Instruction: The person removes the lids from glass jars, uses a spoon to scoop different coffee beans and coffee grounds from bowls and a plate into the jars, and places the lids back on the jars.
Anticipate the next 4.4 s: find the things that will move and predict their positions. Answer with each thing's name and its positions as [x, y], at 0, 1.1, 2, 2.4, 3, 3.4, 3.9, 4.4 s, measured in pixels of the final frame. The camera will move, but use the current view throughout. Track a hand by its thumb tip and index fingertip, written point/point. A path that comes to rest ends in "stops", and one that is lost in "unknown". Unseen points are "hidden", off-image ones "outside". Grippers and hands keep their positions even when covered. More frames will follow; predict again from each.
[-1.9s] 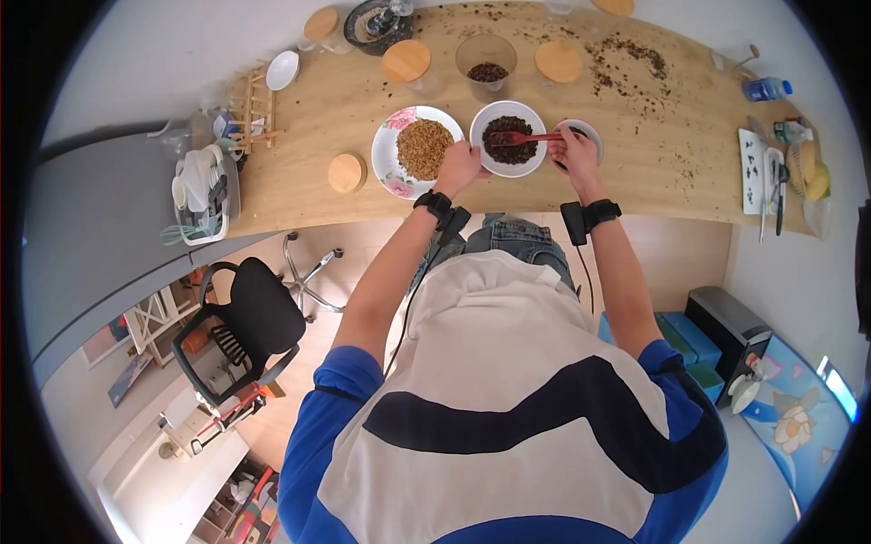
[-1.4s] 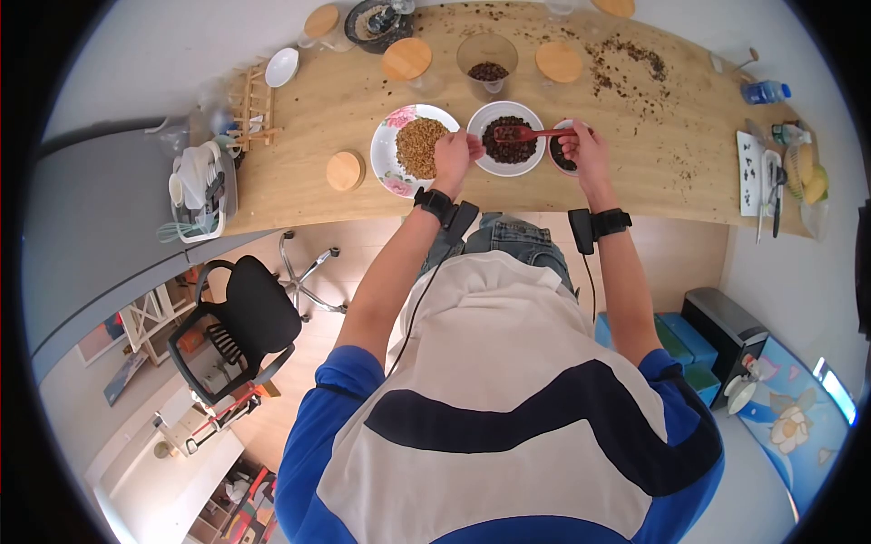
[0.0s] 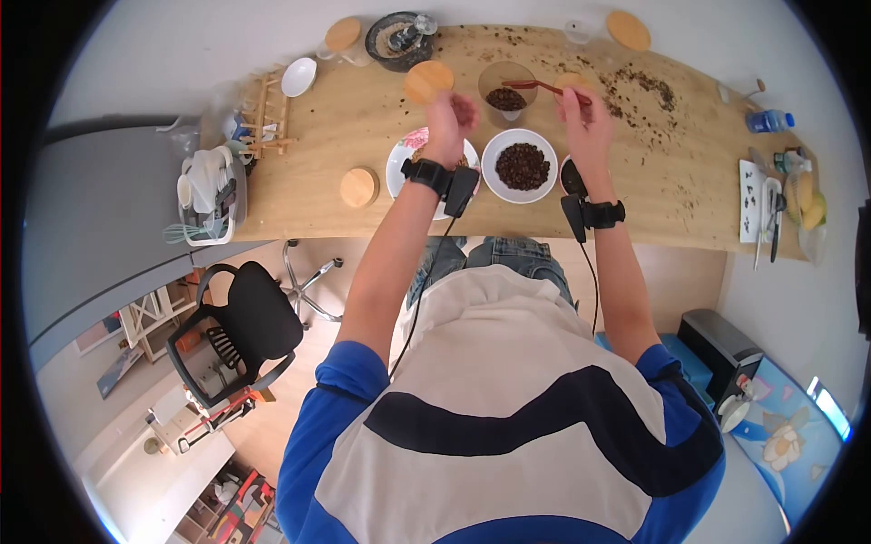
red-brown wooden spoon: [540, 84] [557, 164] [541, 158] [540, 163] [552, 145] [545, 112] [547, 80] [567, 132]
left hand: [445, 93]/[466, 95] [492, 174]/[493, 188] [496, 170]/[496, 191] [493, 169]/[495, 188] [489, 135]/[512, 125] [487, 93]/[509, 73] [445, 58]/[469, 47] [474, 134]/[477, 144]
right hand: [569, 93]/[566, 92] [568, 160]/[573, 157] [568, 146]/[562, 156] [575, 153]/[567, 161] [598, 138]/[590, 147] [596, 107]/[586, 116] [586, 83]/[575, 89] [599, 140]/[599, 137]

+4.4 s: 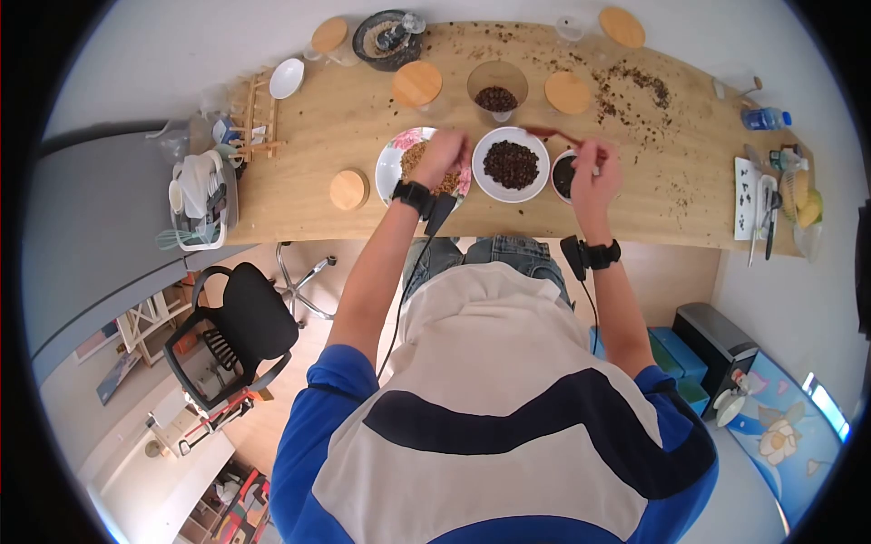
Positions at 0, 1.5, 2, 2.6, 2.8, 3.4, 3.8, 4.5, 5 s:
red-brown wooden spoon: [558, 133] [533, 163] [527, 159] [539, 162] [540, 157] [528, 100] [534, 88] [513, 164] [520, 173]
left hand: [463, 135]/[467, 144] [486, 170]/[484, 186] [490, 170]/[486, 186] [475, 163]/[470, 177] [464, 151]/[485, 149] [428, 90]/[447, 71] [433, 111]/[447, 115] [481, 177]/[484, 187] [478, 177]/[478, 194]
right hand: [590, 142]/[590, 138] [563, 153]/[555, 161] [562, 150]/[555, 158] [580, 154]/[568, 160] [585, 149]/[573, 157] [578, 100]/[564, 106] [576, 93]/[564, 94] [523, 176]/[523, 165] [530, 184]/[530, 174]

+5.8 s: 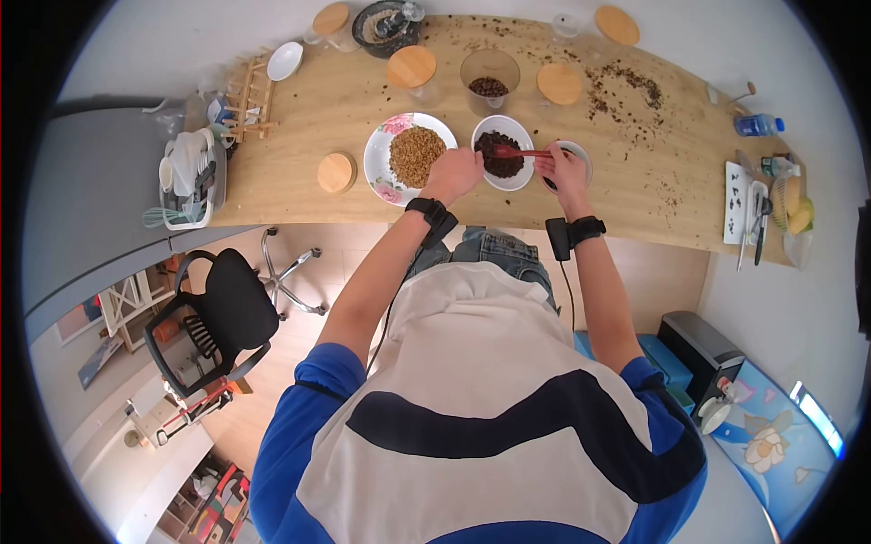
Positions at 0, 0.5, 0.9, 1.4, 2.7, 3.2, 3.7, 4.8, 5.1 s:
red-brown wooden spoon: [525, 154] [526, 153] [531, 147] [527, 104] [514, 132] [535, 150] [520, 157] [536, 148] [535, 128]
left hand: [477, 151]/[465, 170] [472, 155]/[465, 176] [456, 135]/[460, 152] [468, 82]/[489, 66] [470, 160]/[466, 179] [479, 170]/[484, 162] [476, 168]/[471, 176] [464, 171]/[465, 183] [461, 123]/[480, 115]
right hand: [555, 142]/[544, 151] [558, 144]/[547, 152] [575, 139]/[562, 147] [580, 99]/[565, 108] [527, 147]/[531, 140] [542, 155]/[546, 151] [553, 147]/[543, 154] [581, 142]/[564, 146] [584, 125]/[566, 131]

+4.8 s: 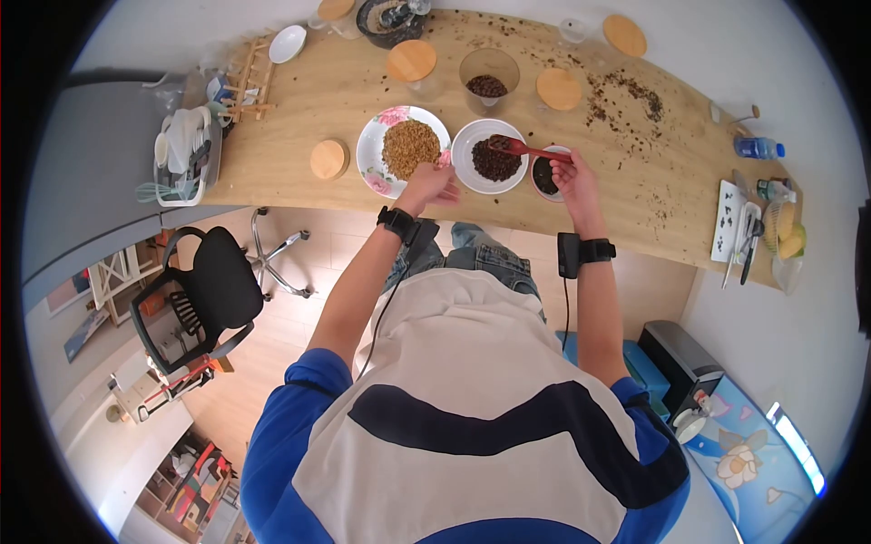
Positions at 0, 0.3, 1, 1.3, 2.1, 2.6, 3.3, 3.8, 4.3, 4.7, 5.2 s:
red-brown wooden spoon: [531, 151] [531, 132] [527, 71] [526, 73] [507, 147] [530, 161] [505, 162] [504, 154] [514, 154] [523, 156] [529, 120]
white bowl of dark coffee beans: [490, 156] [490, 156] [490, 156] [490, 156] [488, 155] [495, 154] [463, 154] [480, 150] [485, 152] stops
left hand: [457, 169]/[456, 180] [457, 121]/[477, 115] [404, 77]/[426, 63] [407, 101]/[420, 100] [470, 181]/[470, 187] [472, 163]/[473, 169] [456, 164]/[449, 174] [458, 161]/[453, 172] [453, 161]/[456, 167] [459, 165]/[458, 180] [471, 98]/[495, 94]
right hand: [576, 150]/[559, 151] [581, 134]/[562, 137] [576, 77]/[561, 78] [557, 83]/[551, 82] [517, 161]/[519, 154] [547, 163]/[549, 165] [541, 160]/[529, 166] [547, 151]/[532, 156] [557, 152]/[541, 156] [567, 156]/[549, 159] [585, 126]/[565, 127]

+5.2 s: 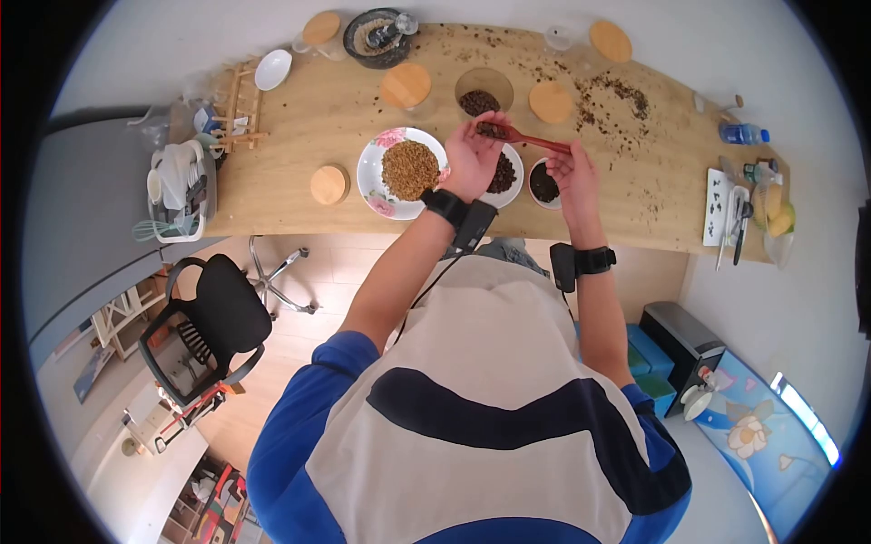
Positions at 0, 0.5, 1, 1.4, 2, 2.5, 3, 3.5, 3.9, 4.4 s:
red-brown wooden spoon: [525, 139] [525, 91] [541, 113] [504, 163] [522, 176] [503, 173] [504, 174] [517, 171] [524, 169] [520, 131]
left hand: [468, 121]/[490, 115] [418, 70]/[443, 62] [459, 156]/[456, 176] [466, 190]/[462, 196] [467, 183]/[463, 195] [461, 183]/[454, 195] [461, 183]/[458, 190] [463, 186]/[471, 184] [454, 160]/[462, 169] [467, 105]/[490, 92]
right hand: [578, 142]/[560, 143] [576, 99]/[558, 101] [577, 128]/[567, 124] [507, 176]/[509, 166] [544, 172]/[547, 175] [537, 164]/[525, 172] [545, 169]/[529, 175] [560, 170]/[544, 173] [569, 168]/[552, 170] [574, 136]/[554, 138]

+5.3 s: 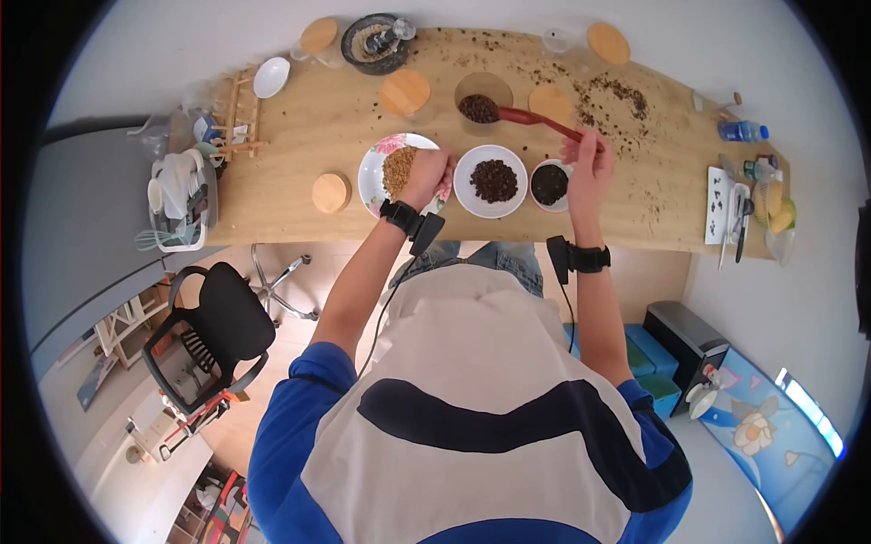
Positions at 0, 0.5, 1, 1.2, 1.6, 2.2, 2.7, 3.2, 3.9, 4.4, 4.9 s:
red-brown wooden spoon: [546, 121] [503, 176] [521, 178] [511, 182] [497, 176] [513, 178] [520, 175] [518, 146] [518, 95] [532, 150] [505, 178]
left hand: [447, 149]/[448, 164] [468, 199]/[469, 210] [462, 192]/[466, 199] [454, 195]/[456, 203] [455, 194]/[450, 206] [455, 193]/[464, 195] [458, 195]/[453, 204] [461, 128]/[488, 115] [420, 79]/[442, 71] [463, 169]/[453, 192] [470, 191]/[470, 192]
right hand: [586, 138]/[576, 131] [511, 182]/[515, 176] [547, 173]/[548, 177] [543, 171]/[535, 180] [533, 166]/[522, 176] [555, 170]/[540, 176] [564, 171]/[549, 174] [570, 145]/[554, 150] [557, 100]/[547, 101] [573, 150]/[563, 151] [515, 187]/[517, 178]

